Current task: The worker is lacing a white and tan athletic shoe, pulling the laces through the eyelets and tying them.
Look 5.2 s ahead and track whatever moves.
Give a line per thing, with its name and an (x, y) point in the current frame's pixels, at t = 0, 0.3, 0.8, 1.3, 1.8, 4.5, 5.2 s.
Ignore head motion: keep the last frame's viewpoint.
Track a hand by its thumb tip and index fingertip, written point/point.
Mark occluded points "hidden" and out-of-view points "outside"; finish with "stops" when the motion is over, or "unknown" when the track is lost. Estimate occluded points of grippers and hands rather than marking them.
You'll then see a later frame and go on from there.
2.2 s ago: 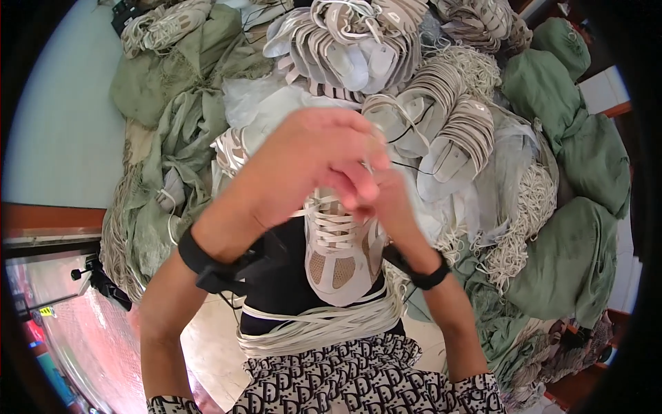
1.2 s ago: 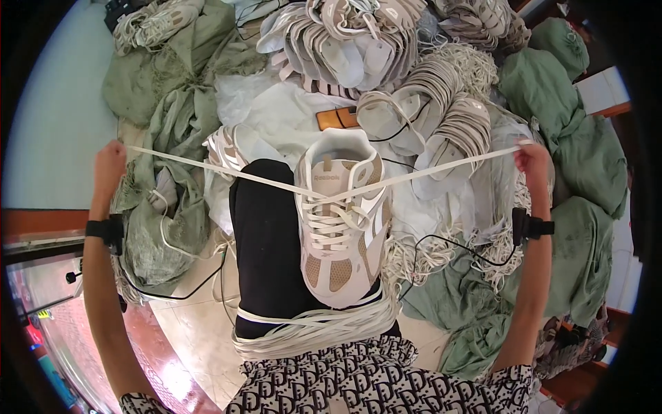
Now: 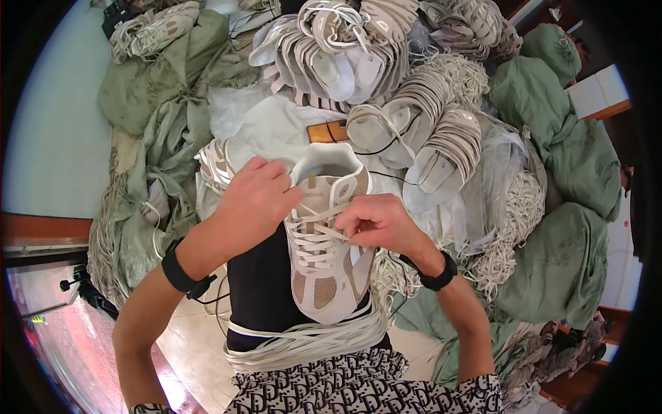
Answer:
white and tan shoe upper: (328, 238) (328, 238) (322, 233) (324, 238) (321, 245) (310, 228) (326, 239)
flat cream shoelace: (313, 230) (311, 226) (311, 223) (314, 225) (312, 227) (321, 205) (310, 228)
left hand: (282, 206)/(284, 200) (253, 197)/(264, 183) (221, 185)/(225, 179) (226, 180)/(229, 169) (207, 180)/(199, 191) unknown
right hand: (356, 235)/(343, 224) (350, 238)/(338, 226) (344, 217)/(338, 209) (354, 221)/(348, 197) (334, 218)/(322, 203) (521, 191)/(518, 186) (316, 207)/(313, 208)

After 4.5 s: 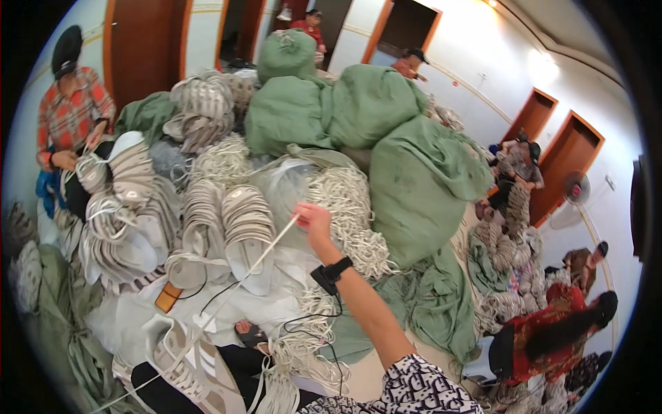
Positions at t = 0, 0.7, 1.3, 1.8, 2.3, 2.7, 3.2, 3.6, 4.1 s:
white and tan shoe upper: (194, 371) (206, 370) (210, 370) (203, 376) (194, 378) (205, 373) (205, 373) (207, 377) (201, 379)
flat cream shoelace: (186, 352) (179, 372) (183, 374) (194, 385) (182, 381) (191, 374) (192, 376) (195, 379) (189, 380)
right hand: (299, 207)/(297, 205) (168, 359)/(169, 360) (182, 366)/(180, 366) (183, 375)/(181, 371) (185, 363)/(187, 364) (205, 353)/(194, 353) (195, 352)/(195, 349) (197, 354)/(200, 352) (188, 354)/(192, 351)

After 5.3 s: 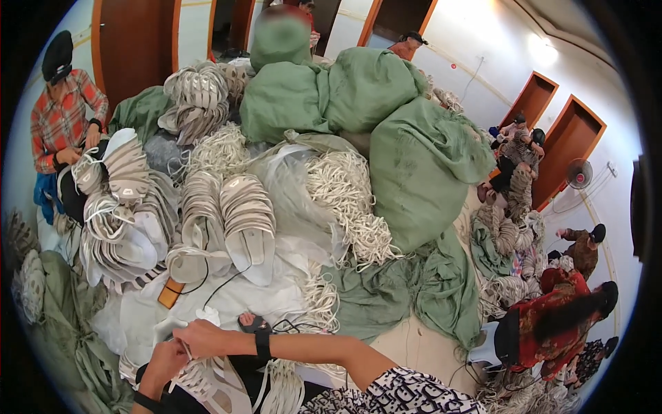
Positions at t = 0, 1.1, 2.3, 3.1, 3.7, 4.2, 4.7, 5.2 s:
white and tan shoe upper: (207, 377) (195, 368) (195, 368) (196, 376) (199, 370) stops
flat cream shoelace: (192, 377) (166, 372) (176, 367) (190, 378) (192, 371) (191, 373) (176, 372) (196, 374)
left hand: (186, 356)/(187, 356) (107, 380)/(106, 372) (111, 379)/(110, 372) (165, 369)/(162, 369) (174, 371)/(169, 369) (171, 370)/(170, 371) (135, 318)/(140, 319) (172, 349)/(177, 349)
right hand: (191, 347)/(184, 342) (183, 310)/(183, 319) (214, 245)/(208, 250) (185, 371)/(182, 366) (196, 341)/(198, 340) (196, 350)/(198, 343) (192, 341)/(191, 339) (197, 347)/(200, 343)

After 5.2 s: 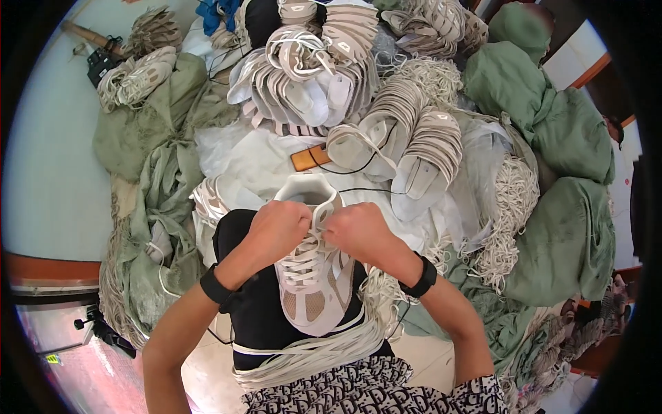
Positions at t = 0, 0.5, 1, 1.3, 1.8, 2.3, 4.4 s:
white and tan shoe upper: (313, 261) (303, 263) (293, 263) (292, 259) (291, 259) (296, 258) (304, 272)
flat cream shoelace: (303, 259) (296, 259) (292, 264) (295, 257) (298, 256) (301, 248) (295, 271)
left hand: (305, 219)/(306, 222) (301, 224)/(300, 228) (302, 226)/(303, 229) (301, 228)/(308, 230) (300, 227)/(306, 234) (310, 223)/(316, 224) (317, 227)/(308, 214)
right hand: (329, 235)/(336, 234) (319, 233)/(327, 230) (313, 231)/(318, 226) (316, 233)/(321, 229) (318, 232)/(321, 228) (324, 232)/(326, 211) (356, 290)/(352, 278)

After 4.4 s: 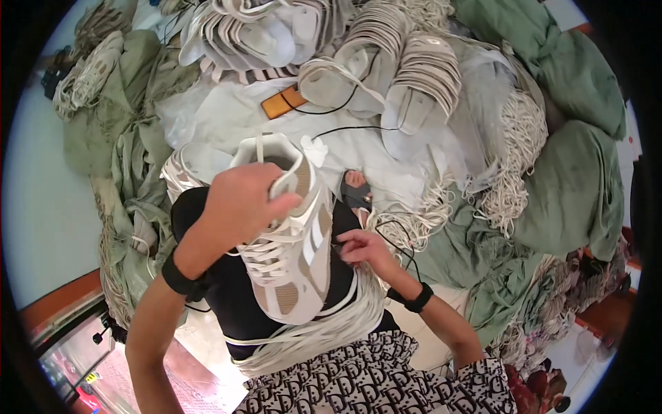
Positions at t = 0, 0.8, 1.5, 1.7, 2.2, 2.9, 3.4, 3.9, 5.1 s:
white and tan shoe upper: (290, 236) (198, 214) (201, 122) (230, 122) (173, 177) stops
flat cream shoelace: (266, 254) (153, 166) (153, 126) (179, 134) hidden hidden hidden hidden hidden
white and tan shoe upper: (336, 85) (335, 88) (483, 43) hidden (305, 237) (296, 240) (299, 244) (296, 235) (293, 242)
left hand: (284, 195)/(272, 178) (153, 105)/(160, 117) (153, 61)/(141, 76) (170, 63)/(158, 63) (263, 218)/(257, 192) (244, 209)/(236, 203) (269, 190)/(257, 178) (243, 200)/(247, 184) (264, 206)/(261, 198)
right hand: (349, 253)/(343, 238) (370, 120)/(371, 101) (577, 87)/(577, 52) unknown

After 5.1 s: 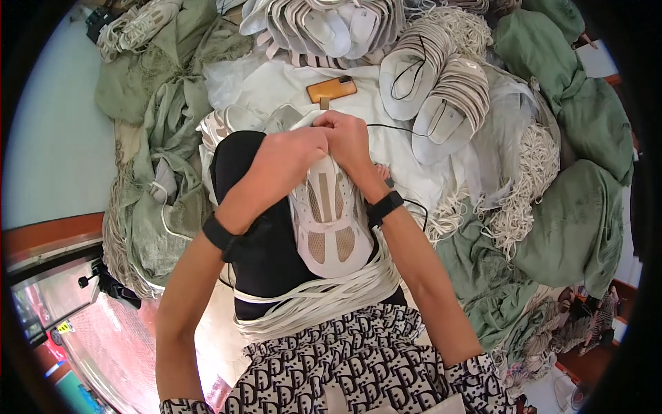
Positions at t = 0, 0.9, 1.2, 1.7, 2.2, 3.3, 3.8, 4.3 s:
white and tan shoe upper: (329, 205) (331, 195) (329, 191) stops
flat cream shoelace: hidden hidden (332, 279) (328, 239) (374, 200) (321, 165) (348, 174) (445, 154)
left hand: (321, 156)/(319, 149) (313, 268)/(317, 253) (316, 289)/(316, 279) (251, 288)/(256, 294) (282, 231)/(290, 239) (206, 113)/(225, 107) (351, 180)/(363, 183) (345, 257)/(345, 229)
right hand: (317, 130)/(319, 126) (339, 126)/(339, 120) (351, 268)/(347, 262) (437, 190)/(433, 187) (488, 171)/(491, 171) (438, 222)/(440, 220) (368, 176)/(354, 160) (470, 141)/(468, 141)

